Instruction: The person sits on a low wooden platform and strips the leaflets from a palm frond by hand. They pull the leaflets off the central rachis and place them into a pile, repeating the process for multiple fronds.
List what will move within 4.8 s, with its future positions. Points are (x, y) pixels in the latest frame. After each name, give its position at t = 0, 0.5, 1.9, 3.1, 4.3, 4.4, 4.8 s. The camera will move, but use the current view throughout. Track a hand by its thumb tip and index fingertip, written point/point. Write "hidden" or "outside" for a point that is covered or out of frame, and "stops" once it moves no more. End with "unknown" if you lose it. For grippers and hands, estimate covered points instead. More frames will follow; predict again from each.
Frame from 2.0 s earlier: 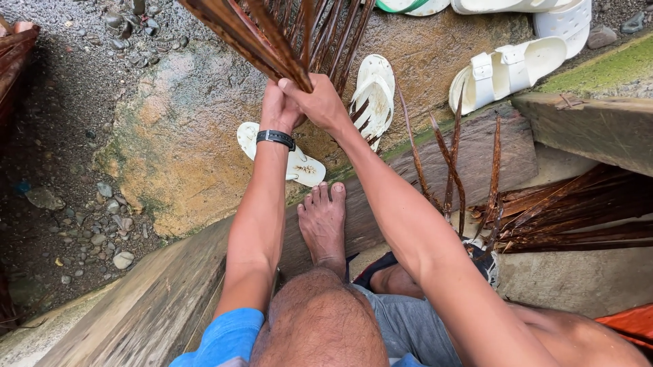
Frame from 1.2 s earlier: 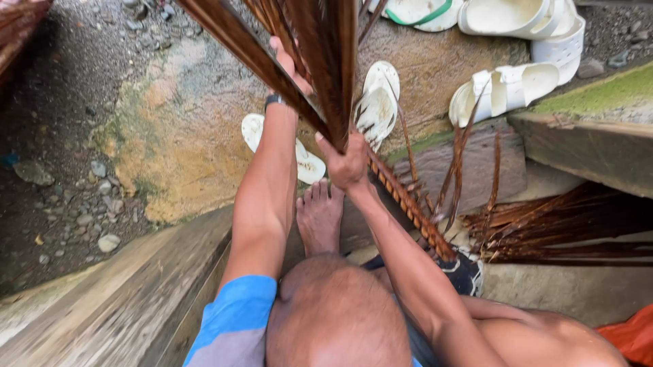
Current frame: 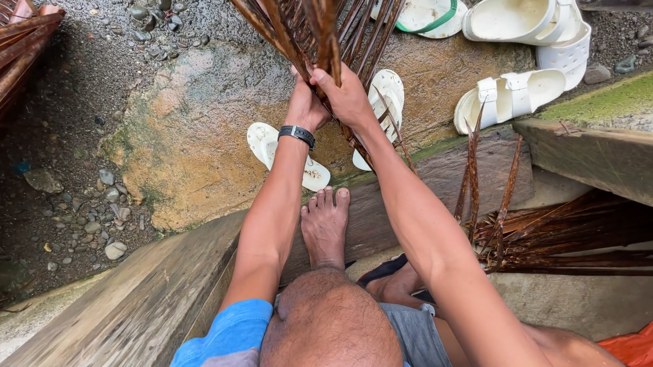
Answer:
brown palm frond: (352, 36) (361, 40) (345, 34) (365, 32) outside stops
thick bunch of brown palm leaflets: (301, 31) (303, 30) (276, 18) (296, 15) outside outside outside
left hand: (299, 62)/(323, 69) (323, 68)/(323, 72) (317, 74)/(329, 78) (315, 81)/(337, 81) (333, 64)/(354, 74) (336, 69)/(354, 80) (336, 72)/(350, 83)
right hand: (314, 71)/(312, 83) (319, 67)/(314, 88) (288, 87)/(311, 99) (306, 42)/(308, 26) (298, 57)/(311, 56) (291, 57)/(311, 61) (303, 50)/(321, 78)

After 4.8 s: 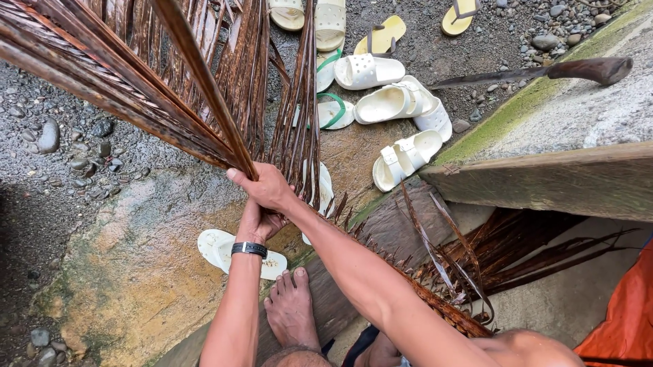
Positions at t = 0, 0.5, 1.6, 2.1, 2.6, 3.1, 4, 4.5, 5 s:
brown palm frond: (173, 107) (165, 110) (173, 112) (164, 116) (187, 129) (194, 134) (189, 130) (200, 143) (231, 167)
thick bunch of brown palm leaflets: (199, 71) (235, 79) (287, 79) (295, 87) (253, 39) (499, 41) hidden hidden (424, 73)
left hand: (265, 177)/(280, 181) (260, 174)/(272, 178) (242, 177)/(250, 180) (242, 179)/(255, 181) (242, 182)/(256, 183) (243, 182)/(261, 183) (241, 183)/(255, 186) (243, 181)/(258, 187) (240, 182)/(252, 191)
right hand: (230, 170)/(250, 186) (251, 172)/(260, 196) (280, 182)/(277, 204) (288, 182)/(291, 197) (322, 108)/(331, 111) (484, 41)/(463, 50) unknown

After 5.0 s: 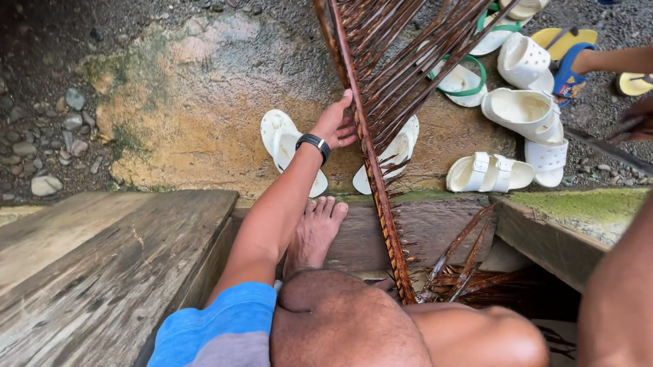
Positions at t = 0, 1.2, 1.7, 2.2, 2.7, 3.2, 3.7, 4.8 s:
brown palm frond: (349, 66) (354, 79) (367, 66) (373, 72) (375, 76) (364, 92) (367, 105) (367, 112)
thick bunch of brown palm leaflets: (635, 124) (368, 33) (349, 31) (378, 33) (388, 40) (485, 56) (474, 79) (437, 84)
left hand: (350, 88)/(345, 104) (346, 66)/(356, 65) (349, 76)/(357, 65) (351, 75)/(354, 66) (355, 71)/(357, 68) (361, 49)/(340, 58) (354, 62)/(353, 74) (344, 54)/(362, 78)
right hand: outside/(648, 44) (337, 58)/(345, 55) (322, 44)/(335, 59) (340, 50)/(336, 67) (345, 59)/(343, 72) (446, 54)/(441, 79) (417, 112)/(419, 115) (392, 101)/(396, 106)

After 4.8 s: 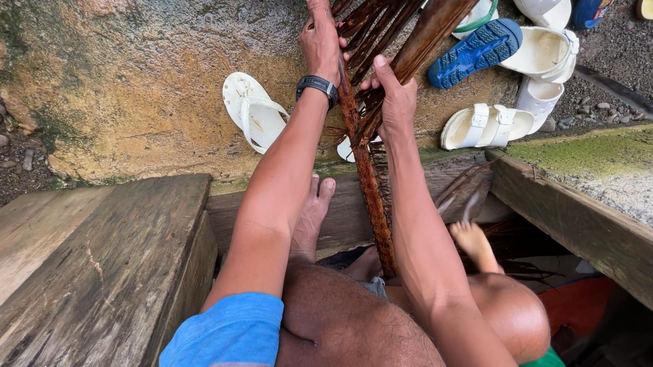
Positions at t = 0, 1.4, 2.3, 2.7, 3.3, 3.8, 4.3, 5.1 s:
brown palm frond: (347, 71) (340, 66) (338, 60) (335, 56) (339, 62) (329, 47) (320, 26) (319, 49)
thick bunch of brown palm leaflets: (434, 31) (516, 73) (398, 27) (405, 35) (427, 57) (450, 123) (433, 215) outside
left hand: outside/(336, 24) outside/(325, 18) outside/(321, 20) outside/(322, 21) outside/(327, 17) outside/(322, 6) (313, 7)/(321, 24) (308, 6)/(314, 25)
right hand: (377, 58)/(382, 63) (433, 102)/(415, 130) (352, 45)/(365, 37) (353, 73)/(366, 90) (390, 97)/(395, 110) (462, 227)/(481, 221) (483, 346)/(485, 340) outside

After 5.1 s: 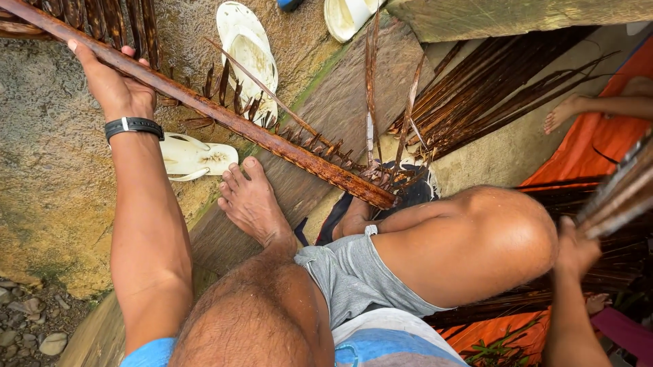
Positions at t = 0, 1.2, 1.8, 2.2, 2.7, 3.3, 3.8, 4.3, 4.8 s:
brown palm frond: (128, 66) (48, 18) (52, 28) (58, 27) (44, 21) outside outside outside outside
left hand: (69, 43)/(104, 51) (59, 32)/(104, 38) (84, 52)/(133, 52) (80, 53)/(130, 64) (78, 54)/(143, 61) (29, 38)/(104, 45) (45, 25)/(128, 41) (57, 38)/(134, 47) (134, 68)/(116, 69)
right hand: (565, 217)/(571, 224) (245, 43)/(250, 46) (163, 48)/(155, 42) (171, 37)/(196, 66) (250, 79)/(266, 112) outside/(395, 29) (150, 9)/(150, 8) (117, 23)/(144, 46) (196, 45)/(211, 84)

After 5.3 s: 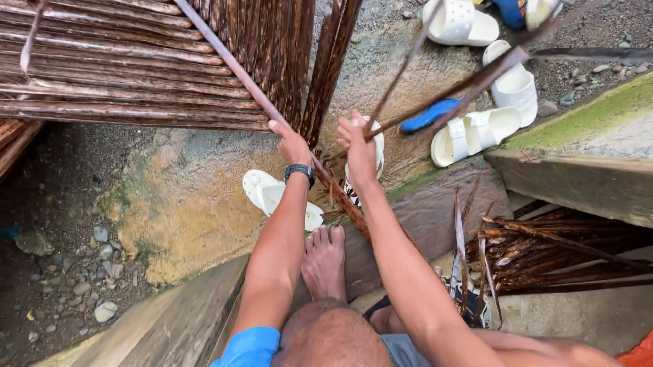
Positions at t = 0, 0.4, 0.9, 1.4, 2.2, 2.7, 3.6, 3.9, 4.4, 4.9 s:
brown palm frond: (225, 53) (222, 49) (214, 47) (223, 31) (256, 102) (221, 52) (209, 44) (204, 41) (209, 48) (218, 52)
thin bunch of brown palm leaflets: (459, 87) (354, 55) (443, 89) (424, 65) outside hidden hidden hidden hidden hidden
curled brown palm leaflet: hidden hidden hidden hidden hidden (327, 74) (394, 65) (404, 108) (446, 83) (430, 63)
left hand: (273, 117)/(306, 137) (274, 119)/(302, 138) (265, 129)/(299, 137) (279, 111)/(305, 130) (269, 124)/(271, 133) (261, 110)/(277, 121) (268, 126)/(292, 143) (269, 127)/(294, 147) (270, 126)/(296, 145) (271, 125)/(299, 144)
right hand: (346, 118)/(350, 113) (309, 123)/(315, 137) (330, 129)/(331, 150) (380, 146)/(387, 159) outside (522, 267)/(543, 284) (326, 115)/(330, 130) (341, 137)/(341, 159) (384, 112)/(413, 116) (319, 127)/(322, 126)

